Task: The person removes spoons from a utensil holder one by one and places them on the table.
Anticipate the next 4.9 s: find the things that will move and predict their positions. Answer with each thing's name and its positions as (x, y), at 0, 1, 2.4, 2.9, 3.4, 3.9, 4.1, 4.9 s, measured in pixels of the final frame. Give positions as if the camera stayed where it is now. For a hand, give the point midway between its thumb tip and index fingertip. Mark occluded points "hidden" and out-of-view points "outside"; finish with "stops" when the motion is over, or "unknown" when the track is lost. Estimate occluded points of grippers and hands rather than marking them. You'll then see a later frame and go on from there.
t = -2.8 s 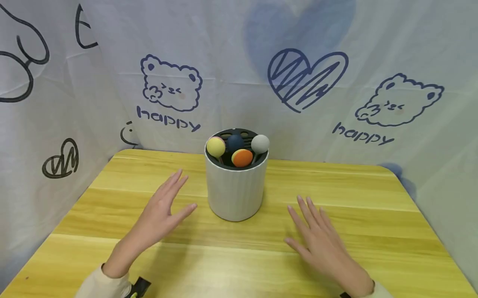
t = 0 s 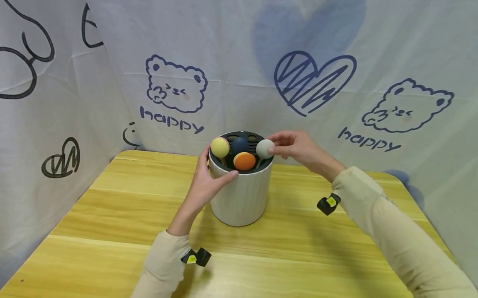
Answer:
white spoon: (264, 150) (266, 144) (276, 109) (288, 94) (295, 102) (298, 127) (299, 135) (294, 162)
right hand: (265, 147) (266, 141) (277, 107) (288, 90) (295, 94) (296, 119) (298, 127) (291, 157)

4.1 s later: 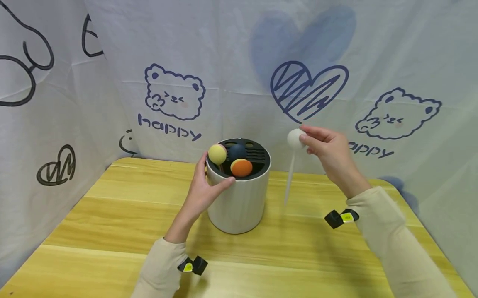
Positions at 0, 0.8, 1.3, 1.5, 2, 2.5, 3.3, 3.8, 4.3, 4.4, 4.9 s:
white spoon: (295, 141) (290, 167) (286, 191) (285, 197) (281, 206) (280, 209) (279, 210) stops
right hand: (294, 133) (288, 163) (284, 184) (283, 190) (280, 198) (278, 202) (277, 203) (276, 204) (277, 203) (278, 202) (281, 194)

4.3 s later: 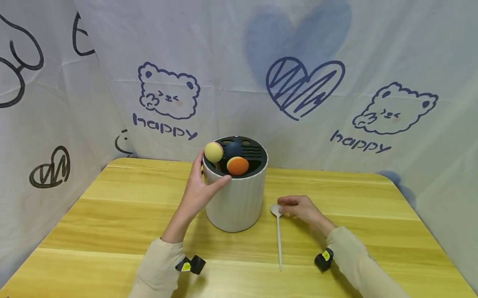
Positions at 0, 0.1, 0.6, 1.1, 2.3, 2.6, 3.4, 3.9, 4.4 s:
right hand: (275, 201) (276, 200) (278, 192) (280, 184) (258, 162) (249, 159) (239, 161) stops

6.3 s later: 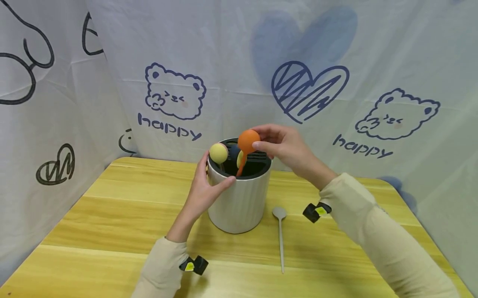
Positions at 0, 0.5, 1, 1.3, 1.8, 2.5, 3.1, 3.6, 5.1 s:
orange spoon: (248, 143) (255, 129) (266, 118) (273, 112) (284, 106) (298, 139) (300, 165) (299, 190) (299, 209)
right hand: (250, 140) (257, 126) (268, 113) (275, 107) (286, 99) (296, 132) (296, 161) (295, 183) (297, 202)

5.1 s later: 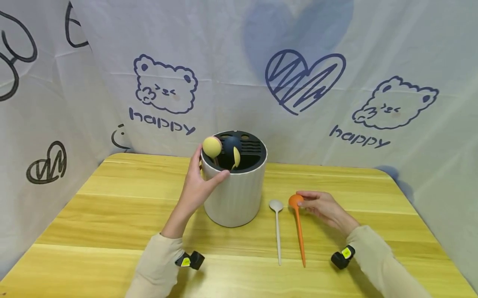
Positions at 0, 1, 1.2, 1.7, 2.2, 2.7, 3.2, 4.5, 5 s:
right hand: (293, 195) (289, 199) (288, 198) (288, 198) (288, 198) (291, 193) (290, 179) (256, 144) (242, 144)

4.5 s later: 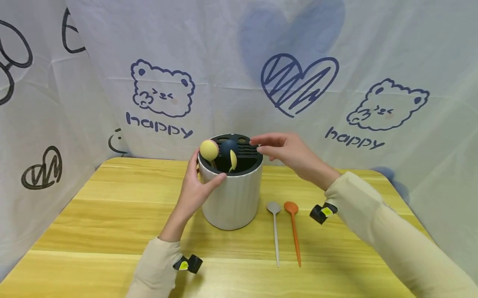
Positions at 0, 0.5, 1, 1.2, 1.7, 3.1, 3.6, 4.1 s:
yellow spoon: (234, 160) (234, 160) (234, 160) (234, 160) (233, 161) (234, 154) (238, 143) (246, 122)
right hand: (253, 146) (239, 146) (235, 153) (233, 154) (233, 156) (237, 153) (240, 142) (248, 121)

